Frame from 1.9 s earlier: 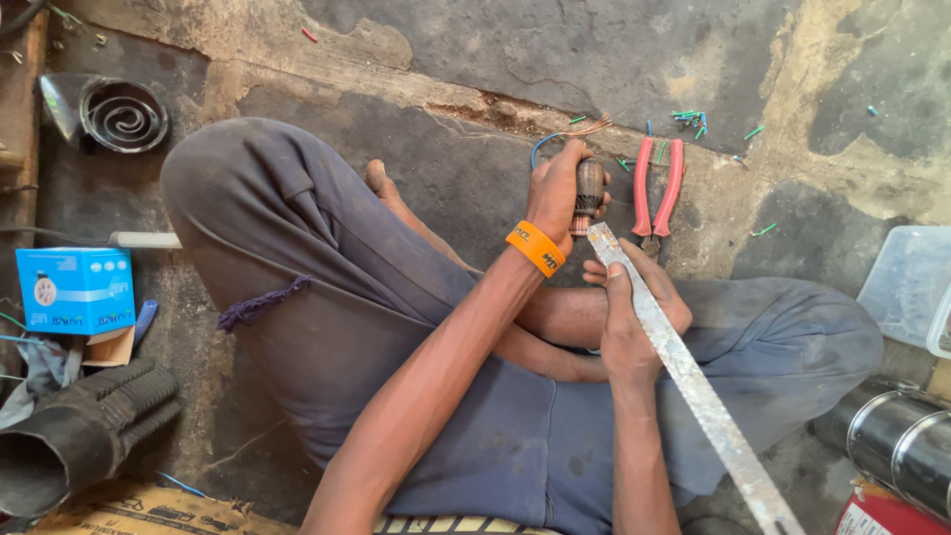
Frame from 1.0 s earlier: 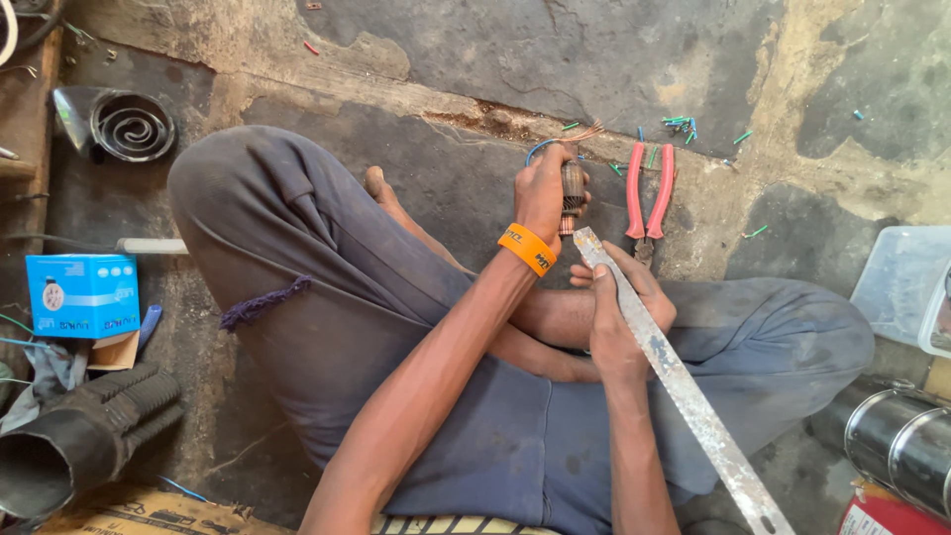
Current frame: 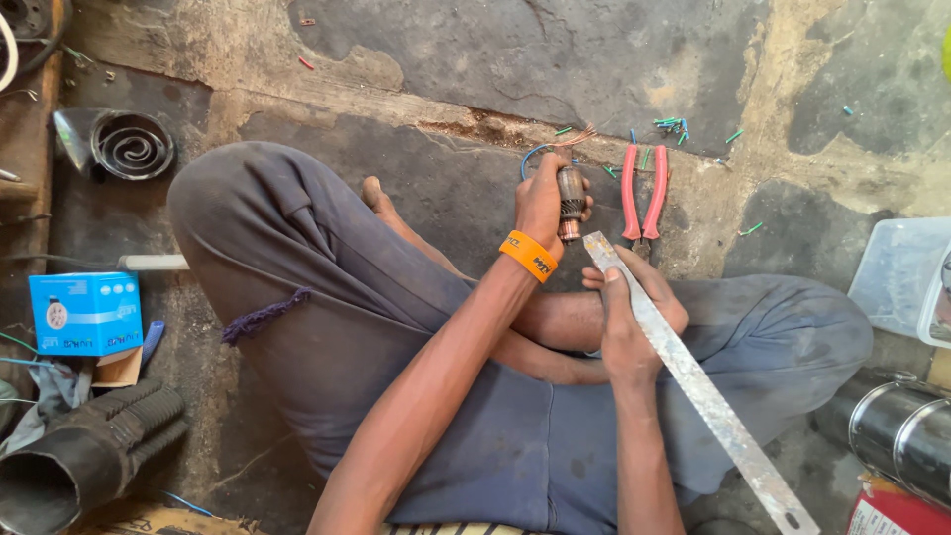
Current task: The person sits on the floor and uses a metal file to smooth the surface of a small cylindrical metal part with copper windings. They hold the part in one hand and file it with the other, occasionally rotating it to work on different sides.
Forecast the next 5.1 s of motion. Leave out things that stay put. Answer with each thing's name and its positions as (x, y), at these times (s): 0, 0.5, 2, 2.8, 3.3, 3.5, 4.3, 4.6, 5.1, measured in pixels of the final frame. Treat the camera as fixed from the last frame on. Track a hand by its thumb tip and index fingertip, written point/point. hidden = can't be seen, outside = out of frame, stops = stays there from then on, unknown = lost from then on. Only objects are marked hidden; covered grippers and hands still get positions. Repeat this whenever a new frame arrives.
long flat metal file (saw blade): (700, 386) (677, 385) (697, 404) (671, 396) (661, 395) (671, 384) (729, 350) (724, 350) (722, 345)
left hand: (562, 157)/(576, 172) (562, 152)/(575, 180) (552, 147)/(566, 157) (565, 158)/(574, 172) (562, 152)/(574, 184) (562, 149)/(578, 179) (549, 199)/(549, 162) (536, 202)/(534, 151) (597, 157)/(595, 167)
right hand: (615, 269)/(615, 247) (603, 260)/(603, 237) (595, 282)/(594, 262) (601, 264)/(603, 242) (599, 263)/(603, 242) (605, 260)/(606, 237) (658, 265)/(653, 242) (648, 265)/(641, 244) (642, 267)/(633, 245)

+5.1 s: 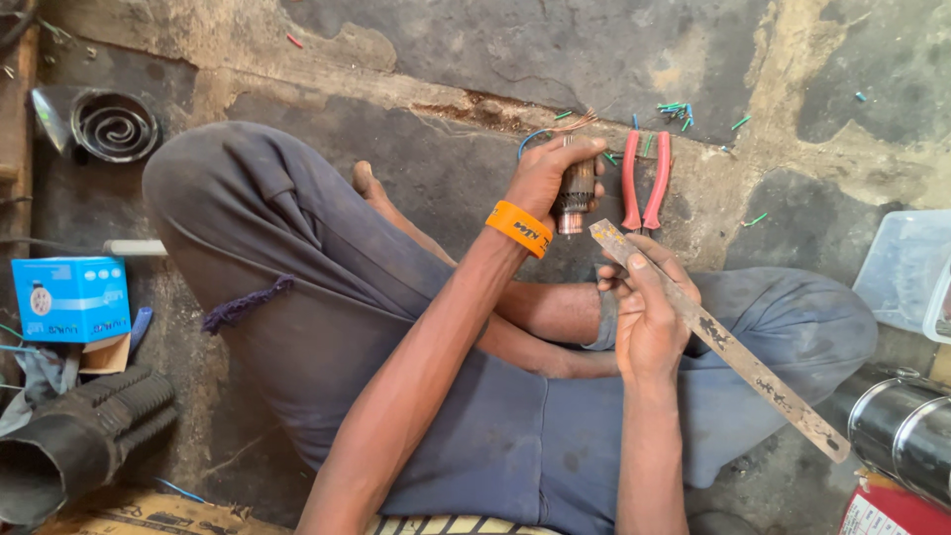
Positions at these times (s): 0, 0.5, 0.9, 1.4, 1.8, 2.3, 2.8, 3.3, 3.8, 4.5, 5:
small motor armature with copper windings: (576, 190) (580, 190) (575, 189) (567, 193) (548, 170) (571, 189) (569, 195) (572, 188) stops
long flat metal file (saw blade): (719, 340) (723, 351) (716, 360) (672, 386) (695, 391) (681, 391) (670, 394) (739, 368) (736, 266) (768, 361) (755, 369)
left hand: (597, 145)/(594, 155) (594, 143)/(596, 151) (588, 130)/(590, 147) (575, 137)/(579, 156) (547, 111)/(549, 128) (582, 132)/(582, 148) (574, 142)/(576, 156) (582, 133)/(581, 146) (583, 135)/(584, 148) stops
right hand: (640, 259)/(631, 236) (626, 259)/(626, 236) (616, 263)/(618, 240) (597, 251)/(600, 230) (602, 274)/(603, 253) (606, 266)/(612, 246) (597, 259)/(601, 235) (615, 269)/(621, 241) (659, 255)/(647, 235) (623, 251)/(624, 235) (615, 247)/(620, 232)

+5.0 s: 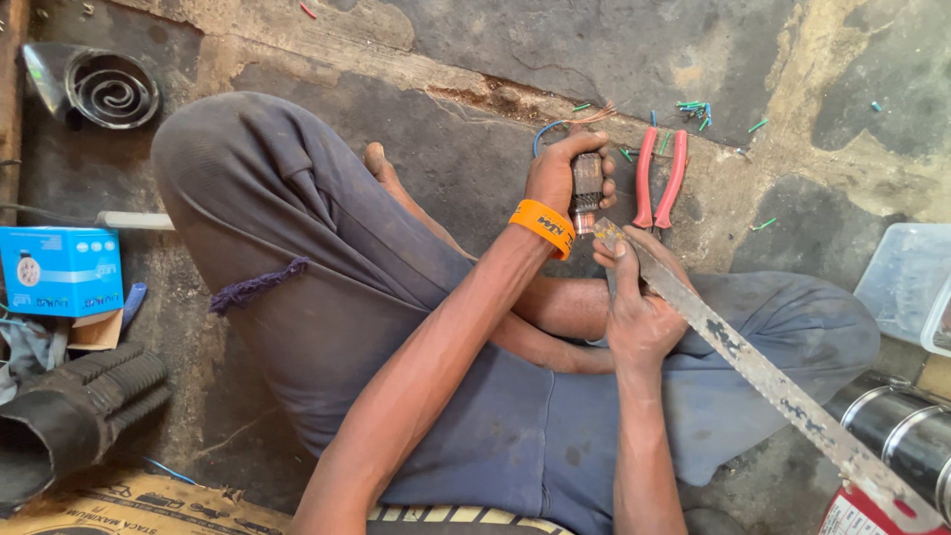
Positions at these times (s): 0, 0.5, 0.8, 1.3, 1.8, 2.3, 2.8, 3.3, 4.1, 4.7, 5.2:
small motor armature with copper windings: (587, 189) (585, 189) (588, 197) (572, 167) (590, 190) (586, 189) (582, 191) (585, 187) (582, 189) (575, 176) (584, 188)
long flat metal file (saw blade): (759, 373) (741, 385) (724, 393) (759, 386) (752, 388) (734, 388) (752, 381) (754, 384) (726, 391) (742, 390) (740, 392)
left hand: (598, 135)/(599, 149) (595, 135)/(597, 151) (595, 143)/(597, 156) (577, 108)/(578, 125) (604, 130)/(605, 151) (598, 135)/(597, 150) (586, 135)/(588, 149) (594, 134)/(593, 149) (589, 136)/(591, 150) (572, 120)/(578, 133) (585, 135)/(590, 149)

